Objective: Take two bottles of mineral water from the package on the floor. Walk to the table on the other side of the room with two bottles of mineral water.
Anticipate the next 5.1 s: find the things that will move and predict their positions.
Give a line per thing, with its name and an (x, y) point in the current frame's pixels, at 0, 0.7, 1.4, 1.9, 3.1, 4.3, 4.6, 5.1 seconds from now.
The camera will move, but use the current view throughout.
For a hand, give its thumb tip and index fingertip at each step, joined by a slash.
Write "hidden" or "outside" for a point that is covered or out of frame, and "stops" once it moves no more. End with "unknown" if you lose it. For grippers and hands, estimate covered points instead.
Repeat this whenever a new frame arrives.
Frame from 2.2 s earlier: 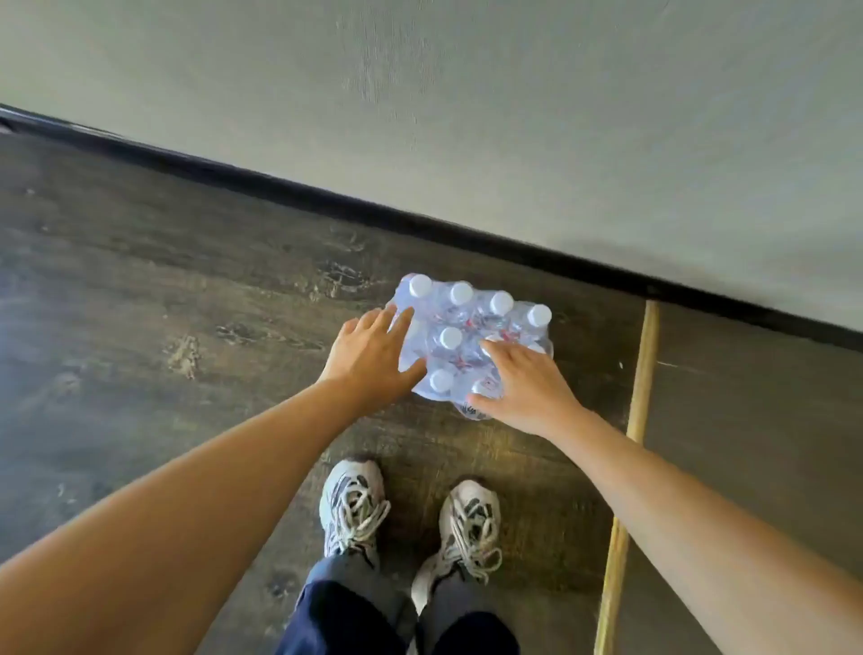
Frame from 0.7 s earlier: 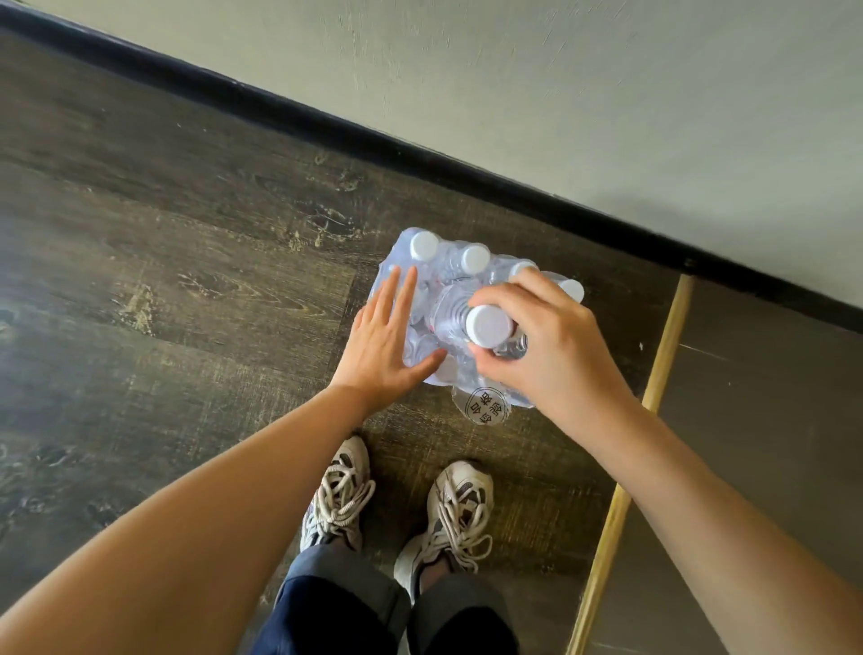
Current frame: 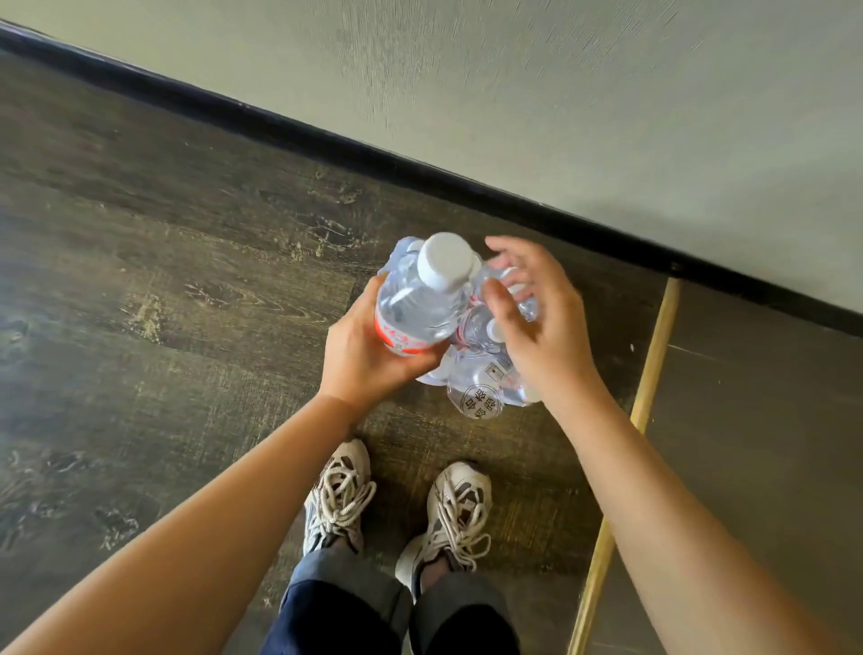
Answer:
clear water bottle with white cap: (415, 308) (410, 254) (406, 252) (409, 253) hidden hidden hidden hidden
clear water bottle with white cap: (483, 330) (514, 324) (609, 343) (577, 326) hidden hidden hidden hidden
left hand: (448, 343)/(408, 273) (446, 289)/(404, 250) stops
right hand: (469, 279)/(481, 239) (540, 344)/(558, 312) (586, 354)/(639, 308) (524, 350)/(571, 309) unknown

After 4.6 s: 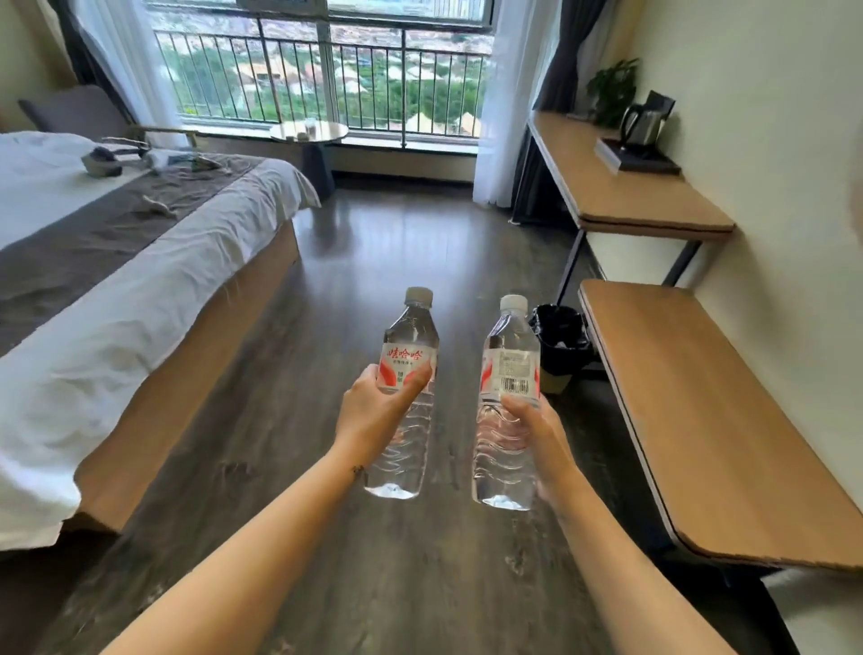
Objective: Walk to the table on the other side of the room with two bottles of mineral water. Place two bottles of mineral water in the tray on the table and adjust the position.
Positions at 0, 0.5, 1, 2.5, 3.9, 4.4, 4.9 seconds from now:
clear water bottle with white cap: (405, 397) (445, 205) (466, 128) (653, 120) (670, 129) stops
clear water bottle with white cap: (508, 405) (487, 206) (494, 139) (657, 124) (676, 130) stops
left hand: (428, 365)/(406, 378) (458, 185)/(449, 201) (476, 113)/(472, 128) (657, 113)/(659, 123) (671, 128)/(682, 122) (684, 115)/(685, 117) (684, 117)/(686, 117)
right hand: (499, 401)/(492, 383) (482, 198)/(480, 198) (491, 135)/(493, 136) (652, 120)/(662, 125) (680, 123)/(698, 123) (685, 122)/(693, 122) (685, 123)/(688, 121)

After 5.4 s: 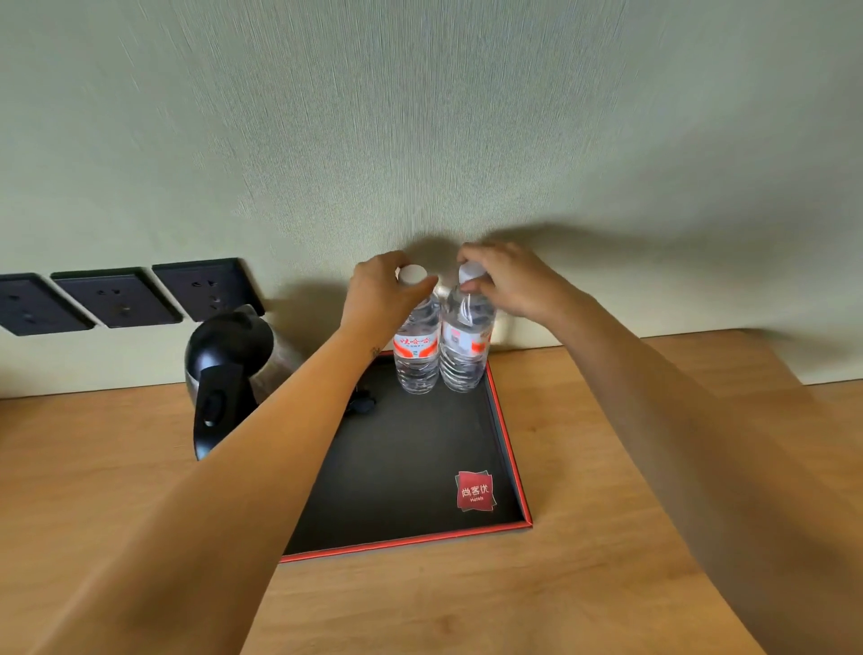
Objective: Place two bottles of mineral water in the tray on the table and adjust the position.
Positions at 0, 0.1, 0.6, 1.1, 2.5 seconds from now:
left hand: (432, 275)/(414, 277) (430, 272)/(413, 271) (428, 271)/(408, 270) (433, 272)/(412, 275) (435, 287)/(409, 253)
right hand: (466, 286)/(460, 271) (476, 290)/(456, 279) (479, 292)/(458, 277) (473, 295)/(456, 276) (464, 306)/(454, 259)

